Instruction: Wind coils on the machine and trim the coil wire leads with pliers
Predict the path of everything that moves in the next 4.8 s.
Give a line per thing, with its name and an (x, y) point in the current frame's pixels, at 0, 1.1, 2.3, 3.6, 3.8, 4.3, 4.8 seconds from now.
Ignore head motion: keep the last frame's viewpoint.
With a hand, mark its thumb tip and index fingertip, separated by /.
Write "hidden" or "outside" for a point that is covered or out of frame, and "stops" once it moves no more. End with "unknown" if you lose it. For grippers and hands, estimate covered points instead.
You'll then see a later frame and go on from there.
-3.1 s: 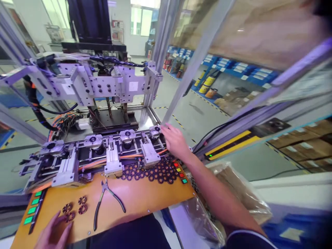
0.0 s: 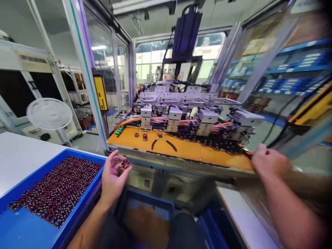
stator wound with red wire: (124, 165) (158, 196) (160, 205) (165, 217) (175, 224) (167, 217) (167, 222)
left hand: (131, 166)/(119, 152) (155, 207)/(147, 183) (158, 219)/(159, 204) (164, 228)/(164, 215) (169, 234)/(168, 217) (162, 232)/(165, 215) (162, 237)/(165, 218)
right hand: (260, 144)/(252, 149) (169, 225)/(169, 215) (165, 209)/(169, 214) (175, 220)/(178, 218) (166, 223)/(166, 217) (165, 213)/(174, 219) (171, 222)/(173, 230)

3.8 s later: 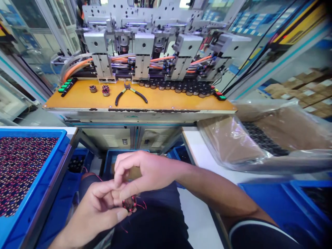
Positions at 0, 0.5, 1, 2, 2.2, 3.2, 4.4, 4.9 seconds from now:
stator wound with red wire: (129, 203) (122, 195) (123, 199) (125, 204) (120, 204) (126, 192) (108, 205) (89, 218)
left hand: (126, 208)/(129, 185) (121, 203)/(123, 186) (121, 209)/(124, 190) (125, 222)/(127, 196) (116, 224)/(125, 194) (127, 208)/(125, 174) (95, 228)/(112, 198) outside/(67, 230)
right hand: (120, 201)/(123, 191) (120, 188)/(134, 187) (131, 191)/(133, 200) (142, 213)/(145, 218) (141, 194)/(138, 188) (134, 192)/(133, 196) unknown

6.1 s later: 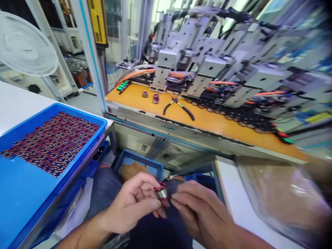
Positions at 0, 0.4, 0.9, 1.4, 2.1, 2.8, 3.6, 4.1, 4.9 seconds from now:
cutting pliers with black and green handles: (177, 105) (177, 105) (177, 105) (177, 105) (177, 105) (177, 105) (177, 105) (176, 105) (176, 192)
stator wound with red wire: (161, 191) (169, 194) (168, 185) (164, 182) (175, 178) (172, 185) (163, 191) (152, 176) (148, 172)
left hand: (160, 204)/(160, 190) (156, 189)/(168, 188) (168, 200)/(161, 194) (162, 192)/(161, 183) (151, 180)/(153, 166) (165, 192)/(174, 182) (156, 197)/(170, 194) (148, 187)/(158, 184) (143, 179)/(152, 174)
right hand: (178, 196)/(173, 201) (184, 195)/(179, 197) (185, 187)/(184, 193) (172, 190)/(176, 198) (179, 181)/(180, 177) (180, 191)/(178, 192) (176, 191)/(177, 207) (160, 106)/(178, 94) (181, 206)/(175, 183)

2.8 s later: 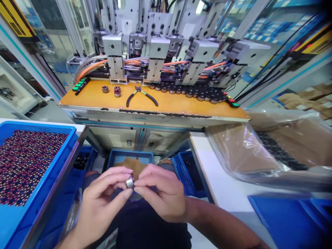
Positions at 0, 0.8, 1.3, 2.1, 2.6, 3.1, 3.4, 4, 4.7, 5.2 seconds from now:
cutting pliers with black and green handles: (140, 94) (140, 94) (138, 97) (152, 181) (140, 199) (140, 199) (140, 198) (141, 196) (144, 199) (143, 200)
stator wound with red wire: (130, 182) (123, 191) (108, 180) (107, 176) (112, 176) (112, 177) (113, 177) (114, 178) (115, 183) (116, 184)
left hand: (128, 190)/(132, 179) (119, 199)/(126, 192) (107, 192)/(112, 187) (105, 184)/(108, 178) (110, 187)/(115, 180) (110, 188)/(114, 181) (111, 188)/(116, 181) (112, 188)/(116, 182) (110, 196)/(96, 192) (110, 197)/(98, 192)
right hand: (134, 187)/(132, 189) (133, 188)/(139, 201) (117, 102)/(133, 86) (151, 195)/(141, 176) (147, 224)/(129, 187) (143, 220)/(124, 190) (144, 221)/(124, 191) (145, 218)/(134, 212) (153, 226)/(129, 191) (151, 227)/(128, 212)

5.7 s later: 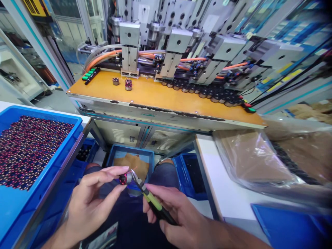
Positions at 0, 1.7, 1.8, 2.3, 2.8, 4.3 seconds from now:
cutting pliers with black and green handles: (150, 197) hidden hidden hidden (164, 81) (163, 92)
stator wound with red wire: (125, 178) outside outside outside hidden hidden
stator wound with copper wire: (116, 81) (116, 81) (116, 81) (116, 81) (116, 81) (128, 154)
left hand: (118, 190)/(111, 181) outside outside outside (79, 90)/(65, 67) (132, 164)/(122, 135)

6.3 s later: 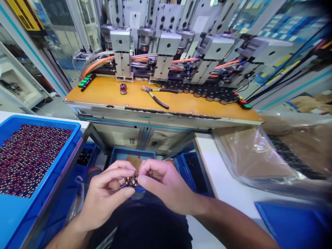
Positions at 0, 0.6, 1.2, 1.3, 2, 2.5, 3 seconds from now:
stator wound with copper wire: (131, 181) (134, 189) (135, 197) (132, 195) (132, 201) (130, 203) (131, 207)
left hand: (132, 189)/(134, 175) (134, 199)/(136, 182) (134, 211)/(136, 188) (132, 208)/(132, 187) (133, 218)/(133, 192) (132, 230)/(134, 194) (124, 235)/(136, 203)
right hand: (137, 179)/(143, 185) (143, 192)/(155, 191) (131, 181)/(140, 186) (135, 182)/(144, 188) (138, 195)/(143, 207) (140, 204)/(146, 213) (142, 216)/(136, 209)

